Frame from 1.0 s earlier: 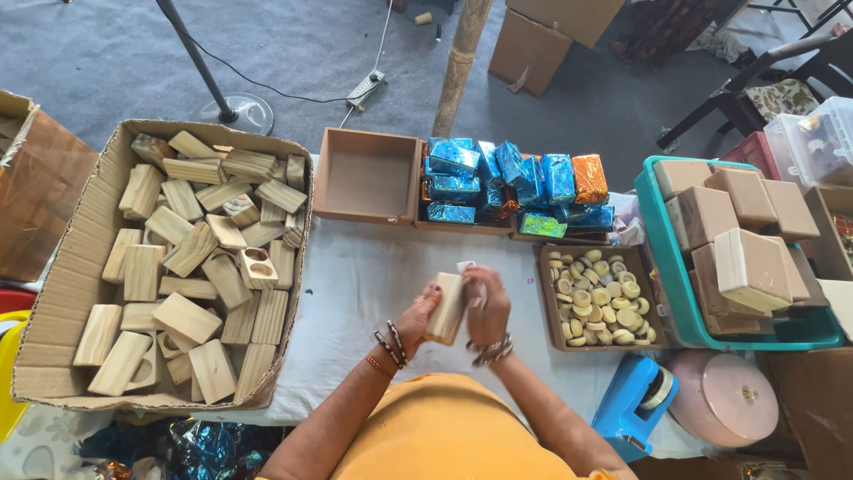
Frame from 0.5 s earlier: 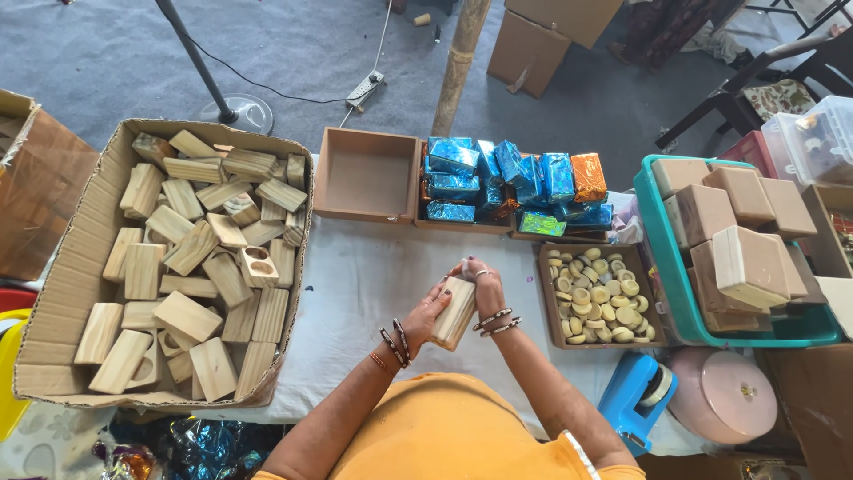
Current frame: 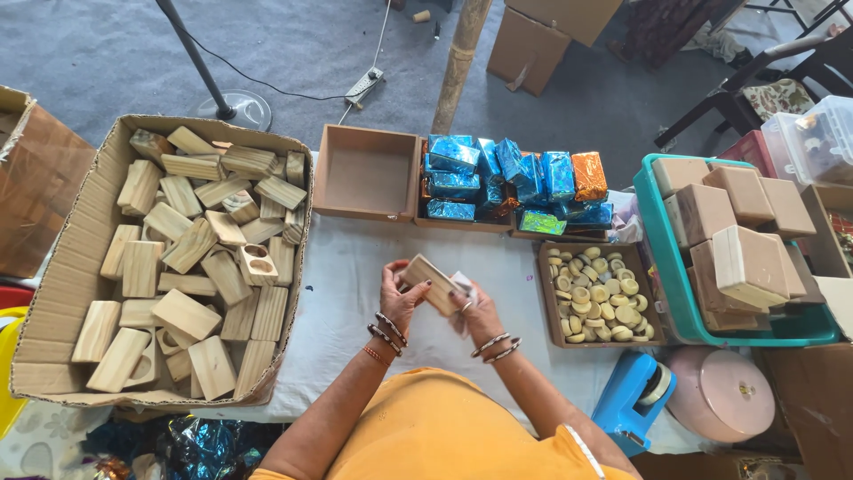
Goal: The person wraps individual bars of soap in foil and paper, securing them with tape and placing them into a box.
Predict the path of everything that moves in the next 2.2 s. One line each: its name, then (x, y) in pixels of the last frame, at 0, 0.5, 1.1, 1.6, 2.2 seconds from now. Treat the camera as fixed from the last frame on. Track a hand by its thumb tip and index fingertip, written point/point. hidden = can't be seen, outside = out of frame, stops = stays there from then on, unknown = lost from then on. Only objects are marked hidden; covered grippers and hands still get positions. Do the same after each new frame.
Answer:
light wooden block: (433, 285) (449, 301) (452, 300) (433, 282) (446, 309)
small white piece of sandpaper: (464, 288) (473, 264) (465, 255) (460, 291) (464, 273)
left hand: (425, 282)/(406, 262) (448, 295)/(453, 294) (442, 289)/(453, 288) (432, 286)/(424, 270) (445, 297)/(448, 292)
right hand: (451, 293)/(449, 280) (466, 276)/(465, 262) (472, 258)/(459, 256) (452, 293)/(443, 288) (465, 277)/(460, 265)

